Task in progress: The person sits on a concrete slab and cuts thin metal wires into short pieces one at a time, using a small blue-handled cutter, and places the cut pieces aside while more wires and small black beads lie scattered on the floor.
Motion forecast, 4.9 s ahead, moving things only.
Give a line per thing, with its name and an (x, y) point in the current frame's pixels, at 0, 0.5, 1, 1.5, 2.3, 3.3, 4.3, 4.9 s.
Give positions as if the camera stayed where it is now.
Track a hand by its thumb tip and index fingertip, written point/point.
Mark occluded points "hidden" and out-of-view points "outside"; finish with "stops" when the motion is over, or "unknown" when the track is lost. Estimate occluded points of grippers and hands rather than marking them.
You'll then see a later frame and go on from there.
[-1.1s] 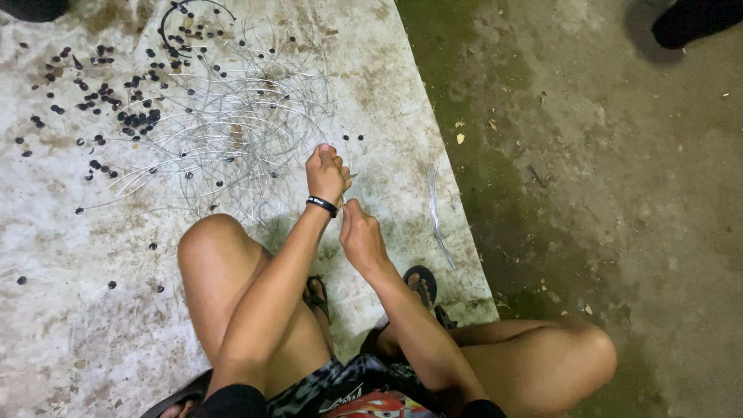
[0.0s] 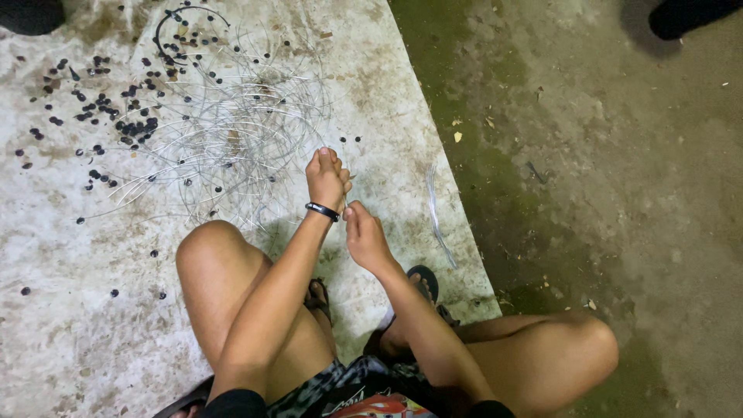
bundle of thin silver wires: (345, 202) (345, 205) (345, 206) (342, 208) (337, 213) (334, 215) (341, 215) (359, 224)
left hand: (321, 144)/(331, 159) (325, 145)/(335, 162) (320, 141)/(332, 158) (316, 137)/(327, 154) (303, 133)/(315, 149) (291, 127)/(303, 144) (290, 116)/(302, 132) (331, 144)/(341, 160)
right hand: (349, 211)/(348, 219) (349, 216)/(349, 227) (352, 224)/(352, 235) (355, 242)/(355, 255) (352, 252)/(351, 263) (359, 269)/(359, 279) (373, 276)/(372, 281) (376, 242)/(376, 226)

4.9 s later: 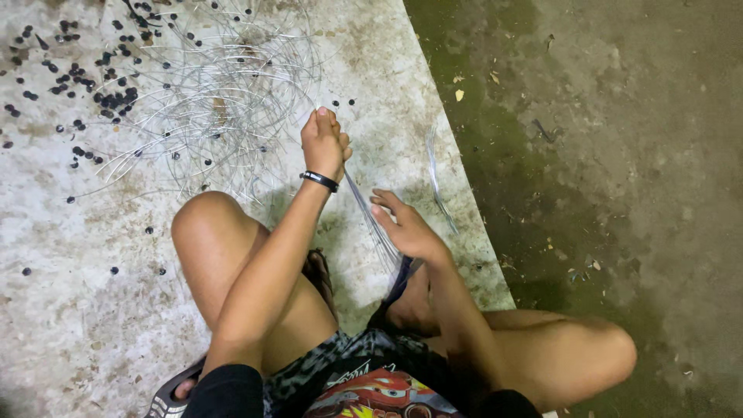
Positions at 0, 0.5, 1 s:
bundle of thin silver wires: (355, 192) (361, 178) (440, 183)
left hand: (321, 106)/(332, 123) (328, 122)/(335, 127) (268, 128)/(277, 125)
right hand: (373, 210)/(373, 193) (378, 199)/(376, 201) (448, 188)/(449, 188)

